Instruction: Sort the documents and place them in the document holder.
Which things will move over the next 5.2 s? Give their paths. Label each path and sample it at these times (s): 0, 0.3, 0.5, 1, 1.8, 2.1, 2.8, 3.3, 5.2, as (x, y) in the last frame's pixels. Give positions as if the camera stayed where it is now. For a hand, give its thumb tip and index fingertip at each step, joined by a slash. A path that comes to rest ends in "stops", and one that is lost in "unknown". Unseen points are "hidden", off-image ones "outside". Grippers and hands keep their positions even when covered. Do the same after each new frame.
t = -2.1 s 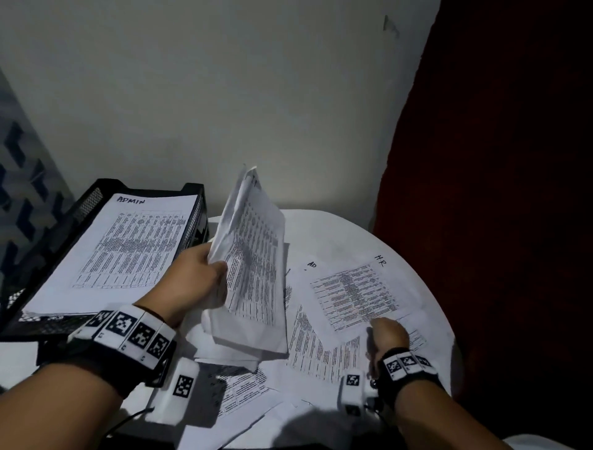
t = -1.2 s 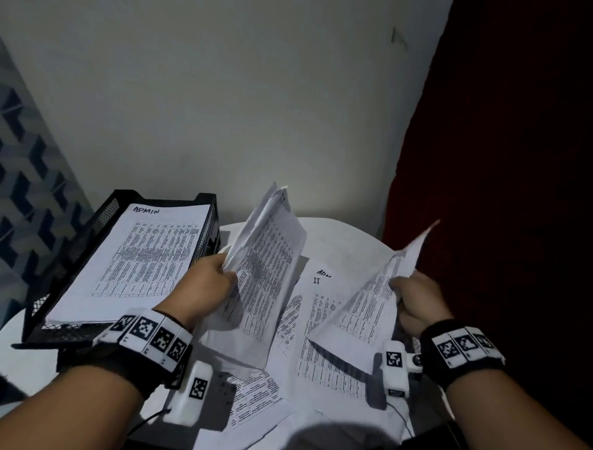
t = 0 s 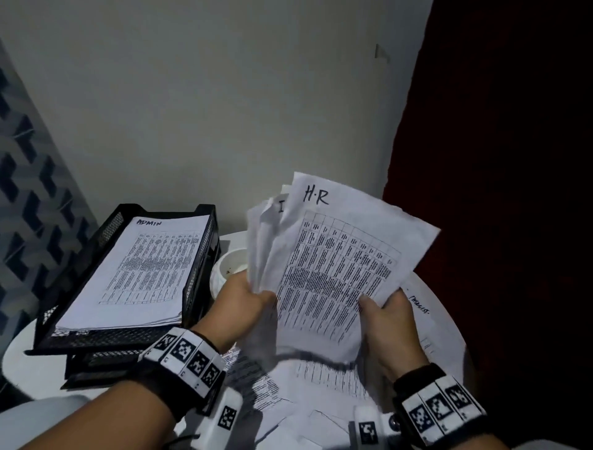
stack of printed papers: (301, 274) (326, 316) (327, 316) (330, 312) (131, 240) (146, 274) (154, 270) (141, 269) (141, 269)
sheet labelled H.R: (335, 271) (326, 316) (327, 316) (330, 312) (131, 240) (146, 274) (154, 270) (141, 269) (141, 269)
papers labelled IT: (324, 382) (324, 382) (324, 382) (324, 382) (324, 382) (324, 382) (324, 382) (324, 382) (196, 280)
left hand: (273, 294)/(275, 286) (274, 298)/(285, 281) (273, 295)/(285, 268) (277, 328)/(282, 313) (74, 257)/(75, 259) (84, 280)/(86, 258) (90, 289)/(103, 286) (163, 238)/(168, 234) (216, 267)/(214, 269)
right hand: (362, 294)/(359, 286) (367, 312)/(371, 281) (368, 318)/(367, 290) (355, 344)/(362, 316) (346, 305)/(351, 303) unknown

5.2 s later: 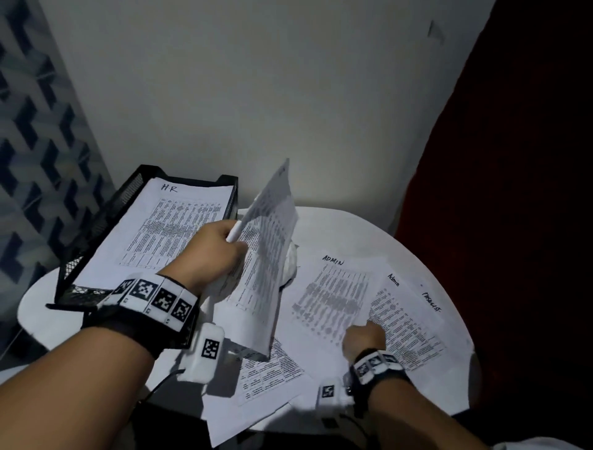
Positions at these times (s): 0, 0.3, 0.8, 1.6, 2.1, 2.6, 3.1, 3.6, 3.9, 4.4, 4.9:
papers labelled IT: (259, 260) (292, 259) (302, 302) (295, 283) (308, 287) (287, 285) (286, 283) (282, 280) (286, 267) (291, 282) (304, 304)
sheet labelled ADMIN: (332, 302) (370, 298) (341, 321) hidden hidden hidden hidden hidden hidden hidden hidden
sheet with small Admin label: (403, 329) (403, 329) (403, 329) (380, 306) (378, 275) hidden hidden hidden hidden hidden hidden
sheet labelled I.T: hidden hidden hidden hidden hidden (393, 341) (395, 342) (424, 294) (370, 296) (331, 302) (315, 303)
left hand: (246, 243)/(245, 245) (273, 250)/(277, 248) (274, 273)/(276, 253) (266, 253)/(276, 253) (275, 263)/(275, 256) (265, 263)/(273, 256) (260, 262)/(266, 262) (250, 257)/(258, 252) (267, 262)/(275, 257) (284, 267)/(297, 264) (307, 273)/(297, 273)
right hand: (351, 330)/(355, 329) (373, 335)/(367, 322) (379, 340)/(372, 329) (408, 330)/(404, 325) (347, 312)/(341, 295) (401, 346)/(416, 362) (433, 359)/(435, 360) (458, 312)/(453, 294) (420, 309)/(412, 292) (366, 320)/(366, 318) (347, 317)/(345, 297)

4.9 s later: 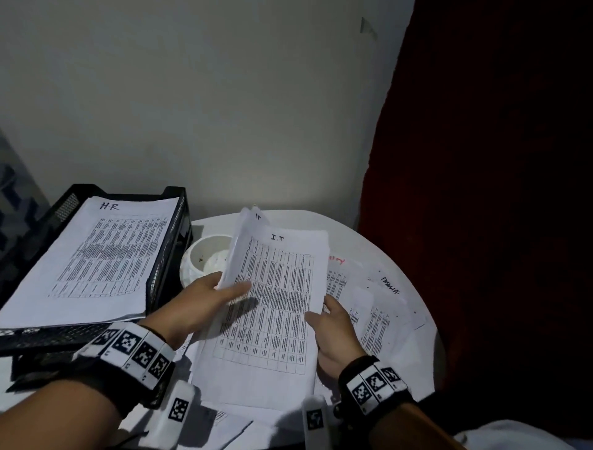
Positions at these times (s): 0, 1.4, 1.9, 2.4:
papers labelled IT: (267, 311) (230, 268) (278, 275) (309, 305)
sheet labelled I.T: (269, 311) (237, 273) hidden hidden
sheet labelled SECURITY in red: (341, 286) (316, 258) (280, 269) (309, 305)
left hand: (252, 281)/(246, 282) (215, 277)/(225, 259) (246, 260)/(250, 252) (270, 292)/(275, 272)
right hand: (305, 320)/(302, 300) (354, 291)/(346, 274) (326, 303)/(326, 284) (349, 306)/(359, 280)

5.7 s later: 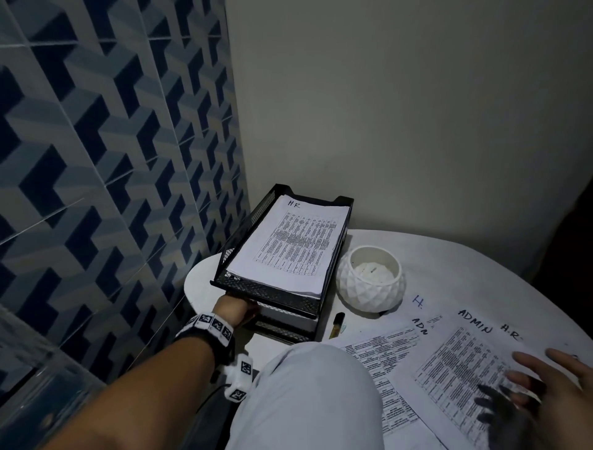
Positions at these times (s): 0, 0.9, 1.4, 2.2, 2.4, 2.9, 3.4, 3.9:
papers with large ADMIN label: (459, 380) (459, 380) (463, 380) (444, 283) (412, 266) (398, 270) (409, 285) (439, 317)
text sheet labelled ADMIN: (389, 371) (389, 371) (389, 371) (389, 371) (389, 371) (409, 395) (485, 373) (551, 371)
left hand: (253, 308)/(253, 306) (441, 280)/(450, 274) (422, 316)/(420, 312) (399, 277)/(410, 271) (377, 258)/(394, 257) (370, 257)/(372, 260) (379, 266)/(380, 272) (402, 293)/(409, 280)
right hand: (531, 361)/(539, 350) (509, 417)/(529, 425) (475, 418)/(546, 411) (466, 348)/(468, 343) (457, 386)/(502, 395) (439, 399)/(495, 386) (509, 350)/(507, 335) (552, 332)/(546, 322)

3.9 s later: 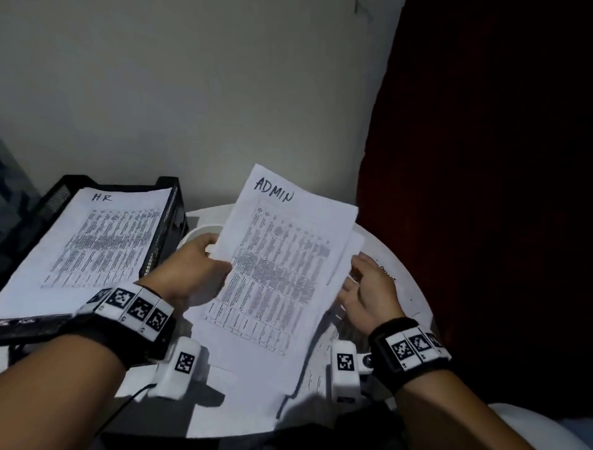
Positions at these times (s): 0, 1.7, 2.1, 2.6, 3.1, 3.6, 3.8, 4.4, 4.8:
papers with large ADMIN label: (271, 278) (222, 243) (218, 243) (258, 251) (248, 277) (243, 268) (240, 264) (239, 264) (261, 267)
printed table sheet: hidden (287, 315) (287, 319) (343, 279) hidden hidden hidden hidden hidden
hole-punched sheet labelled H.R: (352, 316) (352, 316) (352, 316) (352, 316) (352, 316) (342, 323) (351, 325) (336, 265) (289, 270)
left hand: (225, 270)/(231, 255) (177, 240)/(184, 226) (172, 237)/(180, 226) (207, 250)/(216, 238) (205, 270)/(220, 261) (196, 258)/(209, 246) (198, 256)/(210, 244) (199, 254)/(208, 239) (228, 262)/(241, 244)
right hand: (348, 261)/(344, 254) (277, 319)/(339, 306) (309, 321)/(335, 307) (348, 289)/(338, 275) (346, 312)/(355, 308) (365, 351)/(382, 343) (380, 344)/(384, 347) (376, 286)/(369, 268) (336, 303)/(330, 288)

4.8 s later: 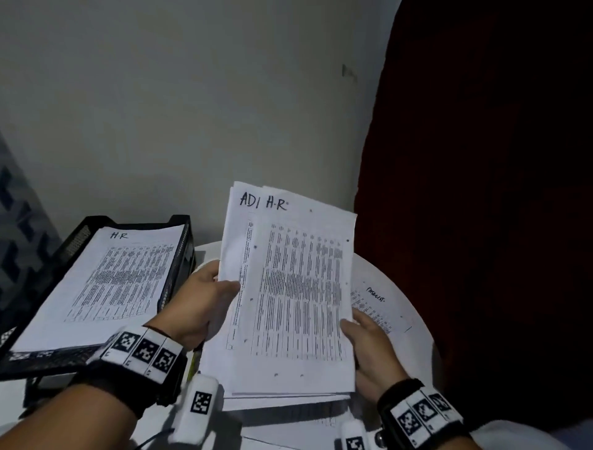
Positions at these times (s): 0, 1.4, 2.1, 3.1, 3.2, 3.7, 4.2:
papers with large ADMIN label: (269, 295) (235, 280) (296, 283) (324, 301) (336, 278) outside outside
hole-punched sheet labelled H.R: (298, 292) (232, 278) hidden hidden hidden hidden hidden
unlabelled printed sheet: hidden (347, 287) (299, 280) (324, 301) (336, 278) outside outside
left hand: (240, 291)/(252, 274) (214, 272)/(218, 265) (256, 281)/(259, 268) (268, 313)/(275, 304) (268, 283)/(272, 285) outside outside
right hand: (339, 327)/(332, 314) (373, 311)/(367, 300) (328, 301)/(328, 279) (347, 321)/(350, 302) (353, 308)/(350, 292) (355, 292)/(360, 271) unknown

